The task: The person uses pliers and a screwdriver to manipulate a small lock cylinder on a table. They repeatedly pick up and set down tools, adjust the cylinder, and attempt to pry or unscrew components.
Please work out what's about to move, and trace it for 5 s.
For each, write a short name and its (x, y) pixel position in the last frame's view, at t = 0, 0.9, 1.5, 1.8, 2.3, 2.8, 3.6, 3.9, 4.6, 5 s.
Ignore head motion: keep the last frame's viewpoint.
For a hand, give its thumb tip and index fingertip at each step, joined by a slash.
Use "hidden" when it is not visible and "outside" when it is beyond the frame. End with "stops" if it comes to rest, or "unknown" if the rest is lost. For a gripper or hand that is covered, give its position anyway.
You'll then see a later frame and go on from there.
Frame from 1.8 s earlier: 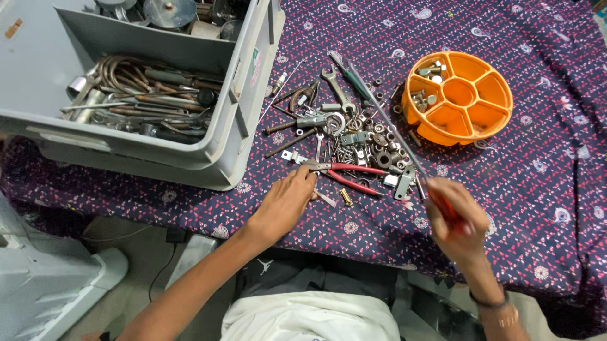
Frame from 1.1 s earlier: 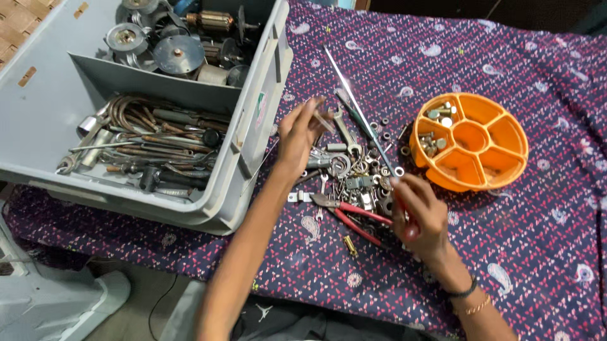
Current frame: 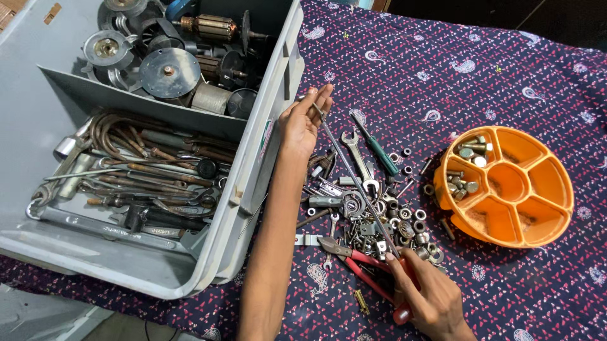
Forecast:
long red T-handle driver: (370, 208) (369, 208) (369, 208) (371, 208) (371, 209) (370, 209) (374, 212) (373, 214) (380, 214) (387, 211)
left hand: (312, 92)/(314, 92) (310, 94)/(310, 96) (310, 94)/(312, 95) (311, 95)/(312, 94) (310, 95)/(312, 94) (304, 85)/(309, 90) (306, 89)/(316, 92) (306, 89)/(315, 92) (300, 88)/(311, 89) (300, 88)/(311, 90)
right hand: (402, 277)/(392, 252) (399, 277)/(391, 251) (400, 278)/(391, 252) (401, 282)/(392, 253) (401, 277)/(392, 252) (402, 280)/(393, 254) (406, 284)/(397, 257) (402, 284)/(395, 259) (406, 270)/(406, 252) (417, 266)/(415, 241)

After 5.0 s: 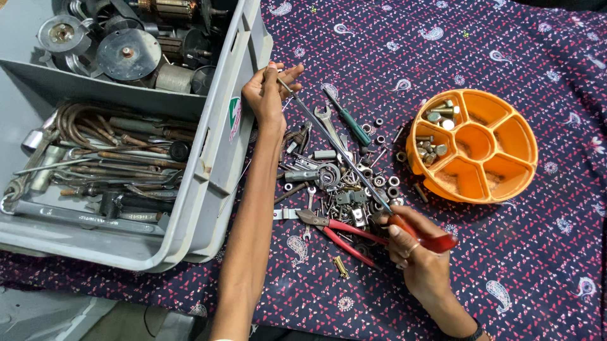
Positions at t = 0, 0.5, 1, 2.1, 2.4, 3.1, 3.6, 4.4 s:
long red T-handle driver: (365, 180) (368, 179) (387, 199) (352, 193) (356, 188) (335, 216) stops
small L-shaped hex key: (285, 85) (285, 86) (309, 89) (331, 121) (332, 122) (294, 112) (294, 116) hidden
left hand: (272, 64)/(284, 65) (271, 66)/(282, 66) (300, 67)/(312, 71) (327, 98)/(337, 104) (328, 97)/(339, 103) (282, 89)/(294, 100) stops
right hand: (395, 230)/(394, 207) (404, 223)/(396, 203) (412, 252)/(411, 232) (350, 275)/(353, 233) (356, 268)/(359, 239) (360, 297)/(357, 265) (362, 301)/(357, 268) (364, 304)/(358, 268)

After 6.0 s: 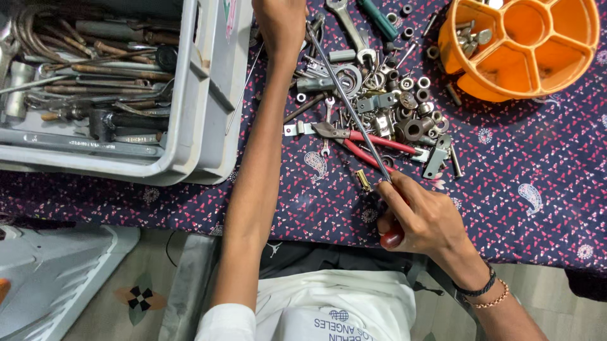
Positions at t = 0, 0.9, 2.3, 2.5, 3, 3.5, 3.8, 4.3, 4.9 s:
long red T-handle driver: (365, 135) (376, 138) (376, 139) (377, 140) (376, 143) (387, 138) (380, 142) (419, 151) (374, 131)
small L-shaped hex key: hidden (306, 1) (292, 13) (292, 15) (282, 8) (283, 1) (280, 2) outside hidden
left hand: outside outside outside/(283, 0) outside outside outside outside outside outside/(282, 2)
right hand: (391, 216)/(385, 182) (411, 223)/(404, 189) (405, 225)/(405, 194) (414, 224)/(406, 194) (420, 222)/(407, 197) (458, 205)/(426, 182) (451, 208)/(421, 185) (449, 205)/(434, 180) (413, 218)/(406, 186)

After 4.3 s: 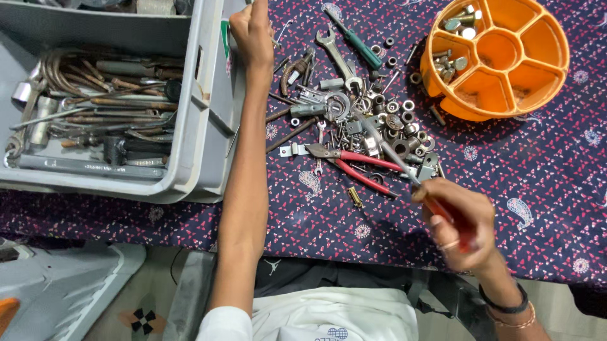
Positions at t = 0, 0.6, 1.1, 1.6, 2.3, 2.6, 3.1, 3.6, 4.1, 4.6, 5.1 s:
long red T-handle driver: (403, 166) (362, 149) (364, 150) (364, 149) (363, 149) (362, 149) (363, 147) (364, 148) (371, 151) (374, 148) (372, 154)
left hand: outside/(262, 32) (288, 14)/(279, 40) (288, 19)/(280, 40) (290, 20)/(281, 41) (291, 21)/(282, 41) (291, 22)/(282, 42) (291, 22)/(281, 39) (286, 7)/(277, 33) (279, 1)/(271, 30) outside/(263, 32) (258, 2)/(259, 32)
right hand: (434, 216)/(419, 193) (404, 231)/(395, 200) (409, 230)/(396, 200) (407, 231)/(396, 200) (407, 232)/(395, 200) (407, 231)/(395, 199) (409, 231)/(395, 200) (402, 233)/(397, 201) (419, 222)/(404, 200) (431, 217)/(412, 195) (441, 216)/(412, 196)

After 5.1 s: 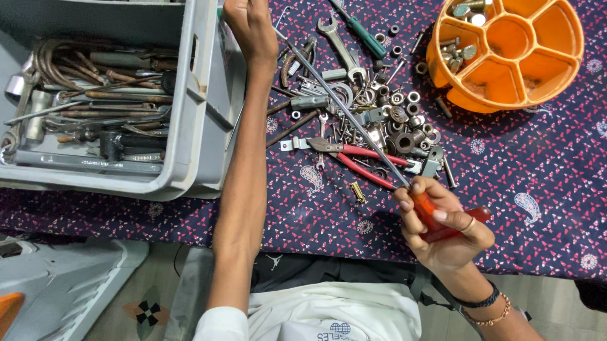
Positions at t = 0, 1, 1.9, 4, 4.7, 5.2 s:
long red T-handle driver: (375, 149) (431, 131) (416, 127) hidden (97, 63) (85, 68)
small L-shaped hex key: (279, 23) (301, 16) (371, 61) hidden (14, 38) hidden
long dark steel hex wrench: (83, 163) (83, 163) hidden outside (28, 5) (8, 19)
left hand: outside/(255, 19) (282, 4)/(303, 9) (361, 88)/(367, 74) unknown
right hand: (446, 213)/(416, 191) (450, 192)/(442, 172) (390, 134)/(400, 65) (110, 5)/(110, 4) (53, 18)/(59, 2) (60, 28)/(59, 13)

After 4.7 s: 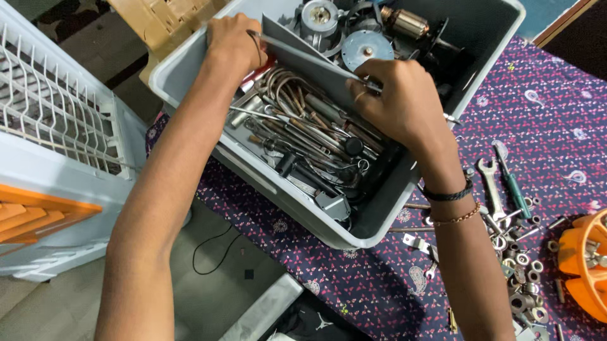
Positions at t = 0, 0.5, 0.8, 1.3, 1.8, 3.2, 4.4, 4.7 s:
small L-shaped hex key: (256, 45) hidden hidden hidden hidden (358, 255) hidden hidden
long dark steel hex wrench: (351, 78) (340, 83) (336, 85) (314, 157) stops
left hand: (263, 57)/(252, 44) (252, 48)/(262, 46) (249, 18)/(265, 17) outside/(253, 5) outside/(272, 14) (344, 256)/(344, 247) (443, 209)/(442, 182) (445, 196)/(435, 176)
right hand: (350, 88)/(357, 78) (352, 97)/(355, 86) (351, 91)/(351, 88) (307, 152)/(312, 140) (469, 167)/(474, 162) (528, 226)/(508, 211) (456, 320)/(474, 279) (472, 309)/(476, 280)

